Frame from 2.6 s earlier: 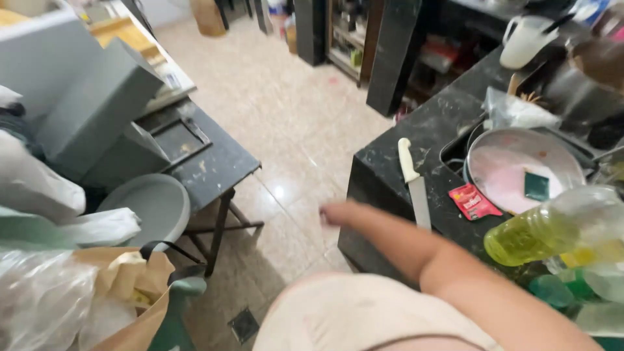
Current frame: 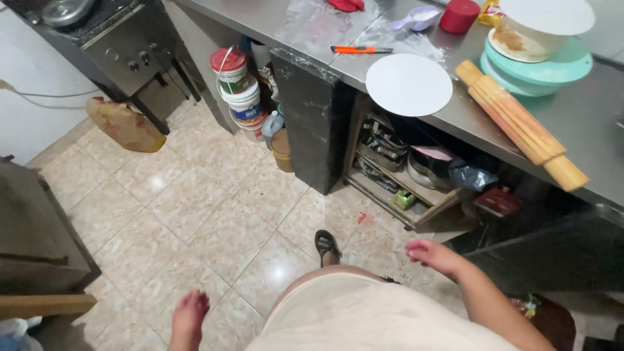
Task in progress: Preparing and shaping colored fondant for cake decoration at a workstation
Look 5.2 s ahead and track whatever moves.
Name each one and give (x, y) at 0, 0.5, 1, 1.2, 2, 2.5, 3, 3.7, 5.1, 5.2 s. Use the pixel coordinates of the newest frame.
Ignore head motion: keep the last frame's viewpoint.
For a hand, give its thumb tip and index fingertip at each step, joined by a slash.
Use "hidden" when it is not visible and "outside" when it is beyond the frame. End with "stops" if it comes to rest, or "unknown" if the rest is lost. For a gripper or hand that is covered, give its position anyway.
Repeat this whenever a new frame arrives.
red fondant lump: (345, 4) (345, 4) (345, 4) (339, 4) outside outside outside outside outside outside
right hand: (408, 252)/(405, 250) (313, 75)/(312, 60) outside/(370, 5) outside/(367, 0) outside outside outside outside outside outside

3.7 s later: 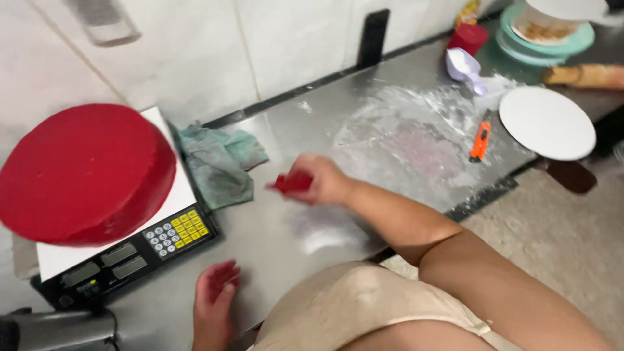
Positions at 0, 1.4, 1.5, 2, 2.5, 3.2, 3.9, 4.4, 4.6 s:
red fondant lump: (293, 183) (433, 234) (419, 223) (389, 195) (381, 181) (311, 179) (322, 161) (316, 160) (316, 160)
black smartphone: (373, 38) (373, 38) (373, 38) (373, 38) (373, 38) (375, 32) (386, 86) (361, 146) (359, 143)
left hand: (234, 284)/(223, 271) (405, 205)/(398, 169) (383, 191)/(412, 182) (364, 170)/(368, 175) (370, 173)/(359, 149) (305, 158)/(299, 165) (315, 159)/(306, 146) (384, 183)/(358, 144) (379, 181)/(347, 148)
right hand: (287, 181)/(296, 171) (430, 225)/(421, 210) (426, 240)/(420, 211) (423, 228)/(394, 155) (379, 197)/(369, 160) (362, 56)/(389, 37) (378, 100)/(391, 75) (359, 167)/(358, 139) (368, 155)/(358, 141)

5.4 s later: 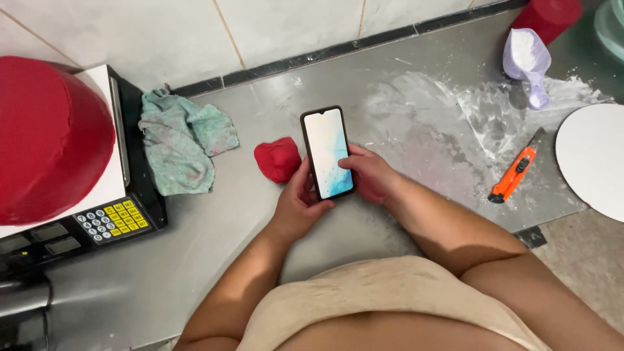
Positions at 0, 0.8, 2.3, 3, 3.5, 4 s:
black smartphone: (328, 153) (332, 154) (326, 153) (315, 148) stops
left hand: (337, 204)/(310, 153) (340, 206)/(311, 154) (334, 204)/(308, 151) (334, 202)/(298, 146) (334, 200)/(298, 147) (338, 202)/(303, 150)
right hand: (339, 160)/(329, 145) (328, 167)/(331, 157) (340, 184)/(325, 154) (323, 198)/(322, 160) (320, 206)/(321, 163) (323, 199)/(327, 162)

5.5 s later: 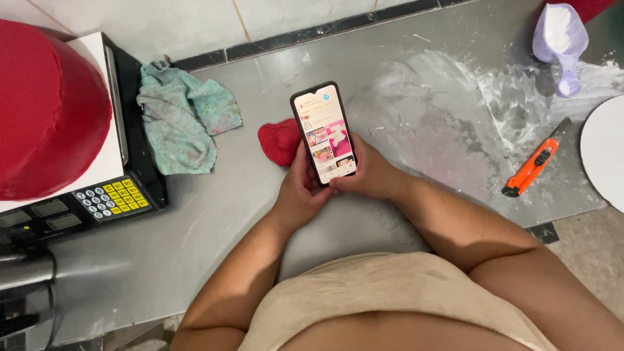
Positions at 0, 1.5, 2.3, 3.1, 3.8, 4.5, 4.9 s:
left hand: (341, 188)/(307, 134) (346, 189)/(309, 134) (342, 191)/(308, 135) (339, 187)/(307, 131) (343, 191)/(311, 136) (346, 191)/(319, 139) (342, 189)/(313, 138)
right hand: (324, 186)/(327, 140) (325, 186)/(330, 146) (328, 184)/(334, 144) (324, 186)/(329, 144) (330, 164)/(332, 151) (327, 150)/(330, 161) (338, 140)/(326, 143)

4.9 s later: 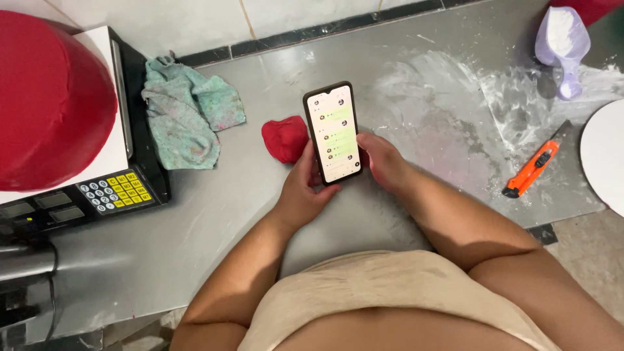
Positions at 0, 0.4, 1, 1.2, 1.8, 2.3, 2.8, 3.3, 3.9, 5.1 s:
black smartphone: (332, 134) (331, 134) (332, 131) (330, 130) (327, 127) (328, 128) (327, 128) (326, 128) (338, 72) outside
left hand: (345, 187)/(317, 136) (338, 184)/(306, 132) (336, 181)/(313, 135) (336, 181)/(312, 139) (336, 181)/(312, 140) (336, 181)/(312, 139) (333, 180)/(309, 139) (329, 178)/(308, 139) (322, 171)/(305, 135) (326, 179)/(329, 160)
right hand: (342, 137)/(330, 141) (360, 134)/(349, 127) (361, 134)/(352, 127) (357, 139)/(347, 131) (357, 141)/(347, 133) (356, 139)/(346, 132) (352, 139)/(343, 133) (353, 138)/(346, 130) (360, 74)/(356, 67) outside

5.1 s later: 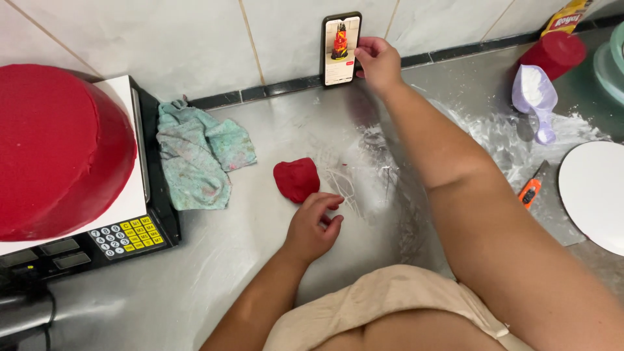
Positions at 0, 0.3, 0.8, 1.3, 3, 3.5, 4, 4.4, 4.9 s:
left hand: (336, 216)/(340, 198) (338, 219)/(345, 211) (337, 218)/(336, 212) (331, 209)/(332, 207) outside unknown
right hand: (358, 50)/(357, 44) (405, 82)/(408, 71) outside outside outside unknown

